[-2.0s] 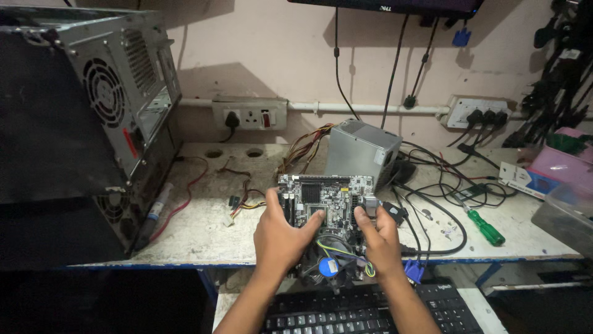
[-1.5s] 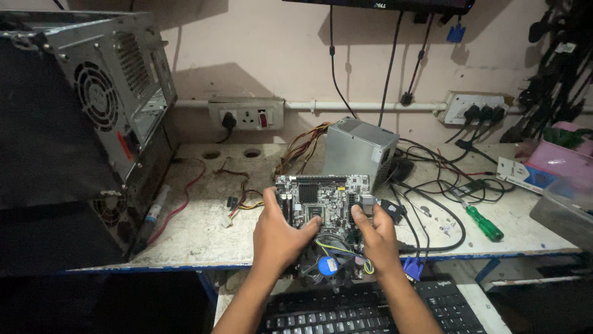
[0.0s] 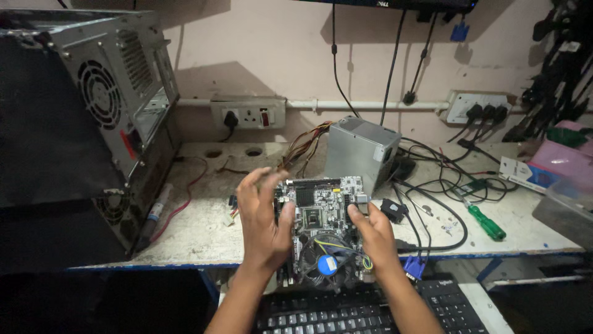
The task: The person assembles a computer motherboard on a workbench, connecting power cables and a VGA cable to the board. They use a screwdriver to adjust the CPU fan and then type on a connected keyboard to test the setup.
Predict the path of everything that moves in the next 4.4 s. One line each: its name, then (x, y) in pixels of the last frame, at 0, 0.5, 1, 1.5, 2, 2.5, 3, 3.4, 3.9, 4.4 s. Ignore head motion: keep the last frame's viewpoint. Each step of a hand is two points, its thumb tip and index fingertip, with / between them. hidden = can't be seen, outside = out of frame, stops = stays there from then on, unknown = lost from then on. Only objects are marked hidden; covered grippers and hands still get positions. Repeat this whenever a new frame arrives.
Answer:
left hand: (291, 204)/(284, 178) (307, 236)/(308, 218) (309, 236)/(308, 213) (281, 203)/(276, 179) (281, 202)/(277, 176) (281, 203)/(277, 177) (285, 208)/(276, 180) (287, 209)/(277, 183) (285, 204)/(277, 184) (286, 202)/(278, 185)
right hand: (351, 207)/(343, 199) (349, 206)/(340, 201) (350, 207)/(340, 202) (349, 208)/(339, 203) (349, 208)/(341, 205) (349, 208)/(340, 204) (349, 210)/(343, 212) (366, 172)/(341, 186) (346, 190)/(334, 177) (324, 215)/(331, 176)

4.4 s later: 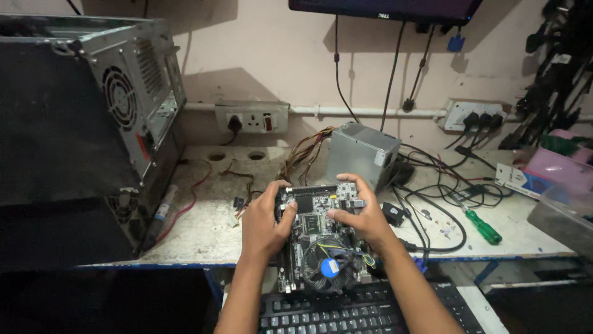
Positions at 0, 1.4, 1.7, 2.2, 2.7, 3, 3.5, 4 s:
right hand: (329, 216)/(337, 179) (338, 203)/(349, 176) (347, 218)/(341, 228) (352, 219)/(326, 231) (350, 217)/(330, 231) (356, 214)/(348, 237) (351, 212)/(337, 234) (349, 214)/(329, 230)

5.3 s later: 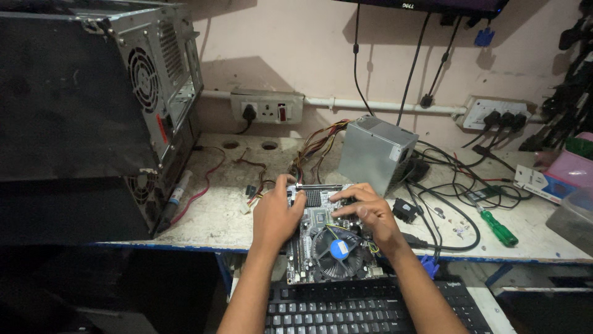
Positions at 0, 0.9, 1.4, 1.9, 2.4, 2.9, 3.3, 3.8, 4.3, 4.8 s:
small black heatsink: (405, 211) (405, 211) (405, 211) (405, 211) (410, 200) (386, 189) (345, 198) (328, 197) (321, 216) (314, 216)
right hand: (359, 211)/(336, 217) (365, 212)/(356, 228) (362, 212)/(350, 226) (389, 204)/(403, 187) (408, 211)/(416, 186) (381, 203)/(411, 184) (345, 214)/(365, 187) (324, 211)/(333, 194) (320, 217)/(326, 204) (322, 230)/(322, 217)

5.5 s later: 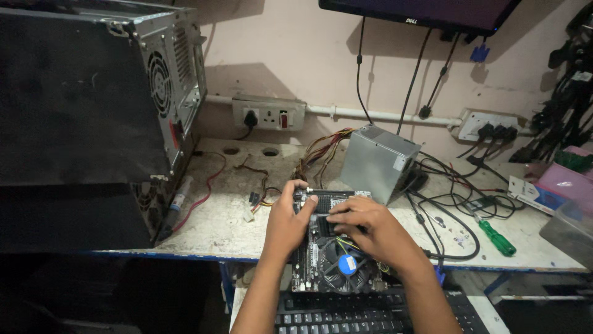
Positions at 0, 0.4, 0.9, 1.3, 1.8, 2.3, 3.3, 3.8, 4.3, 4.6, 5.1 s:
small black heatsink: (326, 225) (326, 225) (327, 225) (326, 226) (326, 224) (326, 224) (338, 224) stops
left hand: (315, 196)/(305, 185) (314, 196)/(304, 186) (313, 197)/(305, 187) (312, 197)/(304, 186) (313, 197)/(303, 187) (324, 209)/(307, 188) (329, 215)/(312, 187) stops
right hand: (339, 234)/(328, 220) (342, 236)/(328, 218) (342, 236)/(326, 219) (348, 236)/(328, 216) (345, 233)/(328, 215) (345, 235)/(332, 217) (352, 224)/(347, 215) (351, 226)/(347, 217) (351, 225)/(353, 217) (350, 222)/(387, 177) (347, 225)/(375, 194)

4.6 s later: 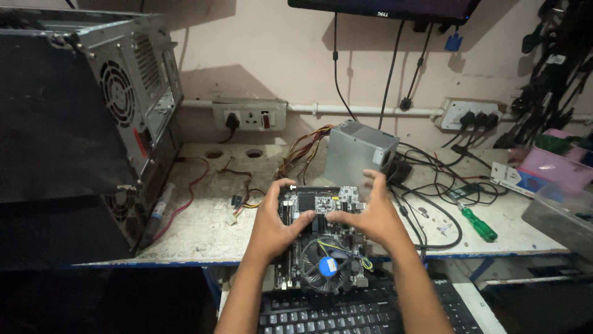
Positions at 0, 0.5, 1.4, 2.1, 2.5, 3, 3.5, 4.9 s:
motherboard with CPU fan: (322, 237) (321, 237) (343, 216) (339, 219) (335, 212) stops
small black heatsink: (319, 224) (317, 223) (332, 220) (328, 221) (330, 217) (331, 216) (330, 214) (317, 213)
left hand: (312, 215)/(293, 185) (310, 214)/(290, 184) (332, 225)/(278, 166) (316, 223)/(299, 198) (324, 220)/(296, 192) (321, 219)/(295, 193) (326, 218)/(295, 192) (296, 222)/(292, 182)
right hand: (330, 218)/(365, 171) (328, 221)/(356, 188) (339, 230)/(406, 188) (335, 223)/(377, 197) (339, 217)/(370, 192) (340, 213)/(371, 192) (339, 216)/(374, 185) (319, 220)/(393, 189)

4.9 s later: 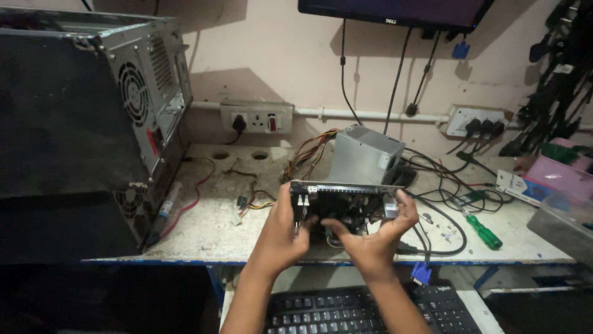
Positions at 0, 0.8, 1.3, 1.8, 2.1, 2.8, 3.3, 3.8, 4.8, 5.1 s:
motherboard with CPU fan: (345, 211) (344, 211) (344, 210) (344, 213) (345, 212) (344, 211) (343, 211) (333, 201) (306, 192) (312, 196)
small black heatsink: (324, 216) (322, 215) (322, 215) (322, 215) (322, 215) (321, 214) (322, 214) (322, 203) (298, 188) (302, 188)
left hand: (303, 224)/(300, 184) (305, 219)/(298, 173) (302, 224)/(296, 178) (302, 228)/(294, 180) (304, 229)/(294, 179) (307, 218)/(296, 179) (307, 219)/(299, 185) (315, 208)/(293, 174) (297, 193)/(279, 185) (277, 185)/(277, 176)
right hand: (326, 223)/(401, 193) (325, 222)/(391, 202) (326, 221)/(391, 201) (326, 221)/(392, 201) (326, 221)/(392, 202) (326, 222)/(392, 201) (325, 223)/(396, 196) (352, 202)/(363, 189) (356, 207)/(348, 204) (355, 205)/(347, 203)

